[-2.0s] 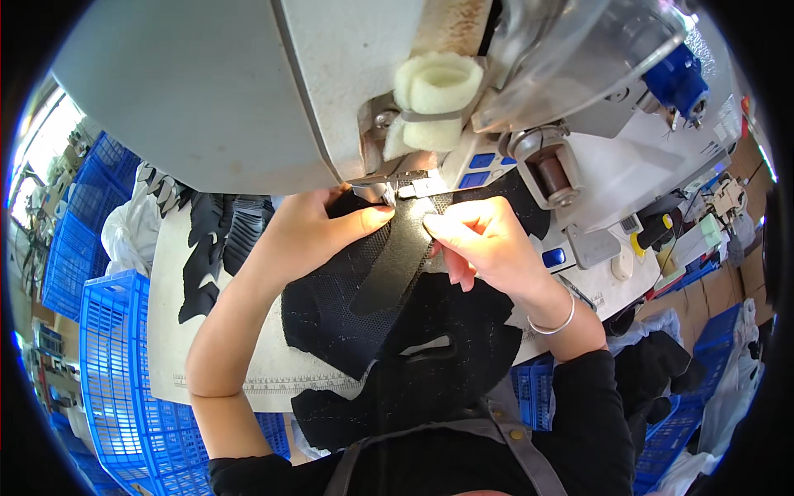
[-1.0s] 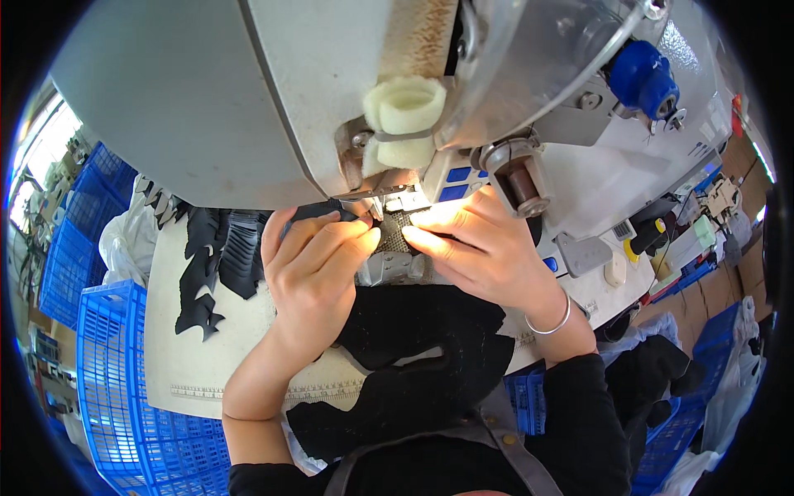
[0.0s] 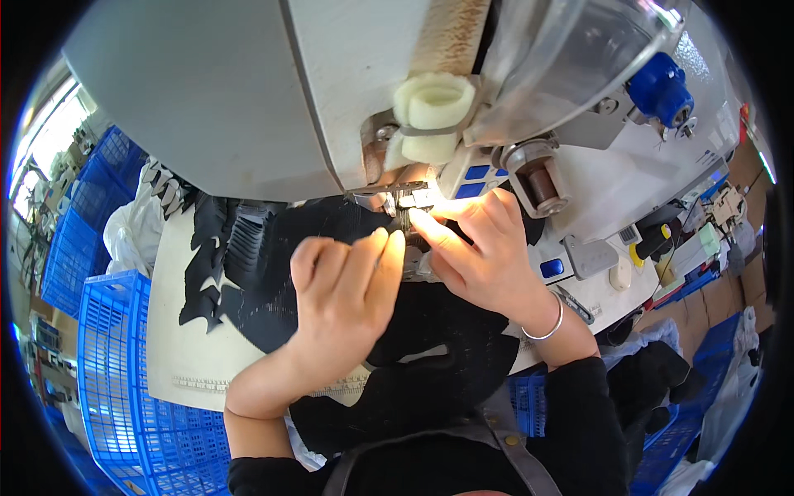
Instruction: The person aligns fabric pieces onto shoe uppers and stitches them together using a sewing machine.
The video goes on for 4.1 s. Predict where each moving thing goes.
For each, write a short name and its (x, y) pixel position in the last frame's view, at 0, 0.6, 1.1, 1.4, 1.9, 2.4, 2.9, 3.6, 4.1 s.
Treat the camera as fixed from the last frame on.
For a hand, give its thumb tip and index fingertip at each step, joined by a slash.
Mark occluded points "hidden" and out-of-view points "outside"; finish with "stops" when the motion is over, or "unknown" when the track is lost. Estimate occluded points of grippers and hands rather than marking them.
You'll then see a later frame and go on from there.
black mesh shoe upper: (298, 258) (332, 205) hidden hidden hidden hidden hidden hidden hidden
black mesh shoe upper: (428, 341) (428, 341) (428, 341) (428, 341) (428, 341) (428, 341) (428, 341) (392, 320) (415, 320)
small notched black fabric piece: (201, 306) (201, 306) (201, 306) (201, 306) (201, 306) (205, 306) (198, 314) (197, 334) (342, 287)
left hand: (376, 271)/(387, 238) (361, 237)/(370, 231) (334, 209)/(342, 204) (341, 212)/(345, 207) (200, 315)/(193, 298) (211, 303)/(202, 295) (213, 310)/(196, 297) (266, 315)/(263, 306) (390, 282)/(389, 257)
right hand: (443, 242)/(417, 222) (458, 125)/(429, 127) (479, 138)/(469, 130) (486, 214)/(478, 211) (459, 338)/(458, 288) (462, 340)/(460, 282) (464, 330)/(465, 286) (455, 296)/(457, 282) (443, 276)/(440, 263)

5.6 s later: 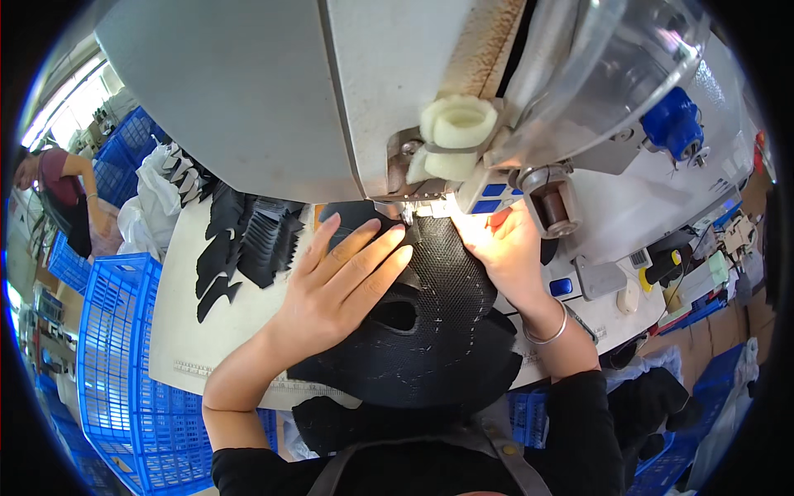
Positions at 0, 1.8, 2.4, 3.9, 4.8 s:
black mesh shoe upper: (428, 316) (383, 311) (409, 308) (412, 292) (439, 255)
left hand: (373, 281)/(399, 253) (379, 289)/(390, 267) (378, 319)/(363, 235) (392, 323)/(371, 249) (373, 257)/(388, 237)
right hand: (457, 231)/(483, 203) (428, 283)/(419, 245) (486, 252)/(458, 236) (476, 235)/(454, 219) (415, 275)/(415, 252)

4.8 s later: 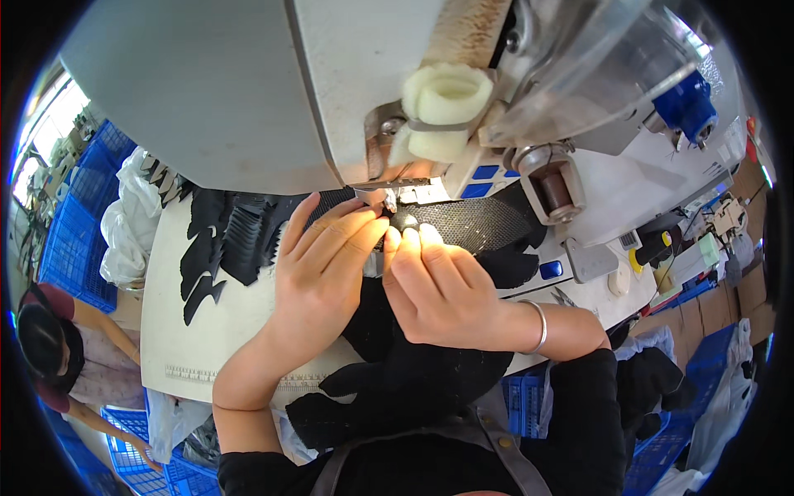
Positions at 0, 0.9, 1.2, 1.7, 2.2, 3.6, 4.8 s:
black mesh shoe upper: (428, 242) (404, 281) (407, 277) (397, 258) (370, 285) (415, 263) (378, 274)
long black overlay strip: hidden hidden hidden hidden hidden (375, 309) (359, 320)
left hand: (360, 249)/(374, 227) (381, 251)/(396, 219) (378, 245)/(394, 211) (361, 225)/(373, 210) (340, 266)/(354, 235) (372, 290)/(380, 279) (396, 245)/(362, 246)
right hand: (404, 265)/(403, 241) (500, 312)/(464, 288) (432, 277)/(443, 281) (420, 276)/(414, 263) (446, 259)/(434, 243) (396, 330)/(394, 314) (409, 297)/(405, 337)

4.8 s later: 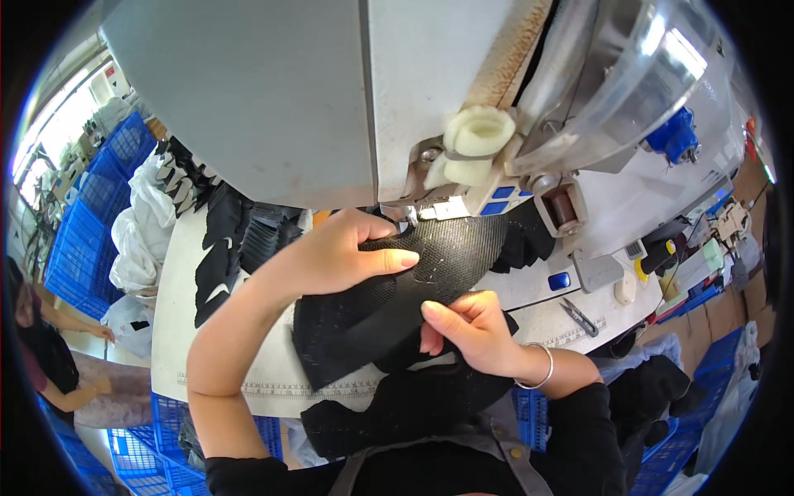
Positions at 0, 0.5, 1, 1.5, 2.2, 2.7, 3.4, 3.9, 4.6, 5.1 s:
black mesh shoe upper: (397, 285) (374, 301) (386, 301) (384, 293) (379, 246) (423, 237) (414, 230) (328, 244) hidden hidden
long black overlay strip: (378, 329) (387, 319) (409, 313) (418, 293) hidden hidden hidden hidden hidden hidden
left hand: (415, 257)/(381, 259) (417, 245)/(413, 248) (417, 244)/(412, 239) (420, 239)/(405, 220) (411, 287)/(417, 262) (378, 251)/(404, 244) (367, 236)/(381, 233) (378, 255)/(391, 239) (326, 217)/(323, 211) (231, 306)/(218, 298)
right hand: (427, 307)/(422, 344) (438, 282)/(433, 316) (449, 261)/(454, 290) (448, 244)/(456, 275) (441, 266)/(445, 282) (469, 263)/(457, 248) (453, 260)/(440, 244) (507, 186)/(506, 185) (498, 228)/(497, 230) (470, 349)/(473, 293)

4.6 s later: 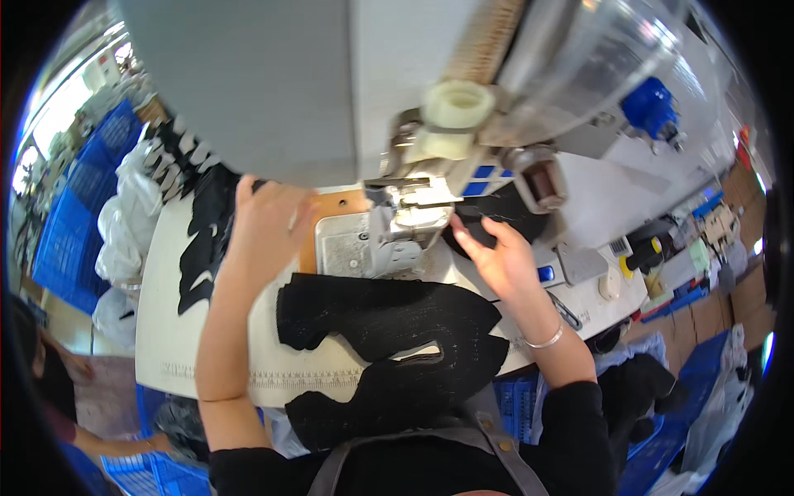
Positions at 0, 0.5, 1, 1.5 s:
small notched black fabric piece: (195, 295) (213, 295) (278, 306) (358, 290)
left hand: (311, 203)/(308, 197) (215, 295)/(201, 287) (302, 314)/(292, 306) (391, 297)/(386, 277)
right hand: (484, 219)/(482, 221) (454, 341)/(457, 284) (447, 336)/(454, 287) (445, 306)/(452, 289)

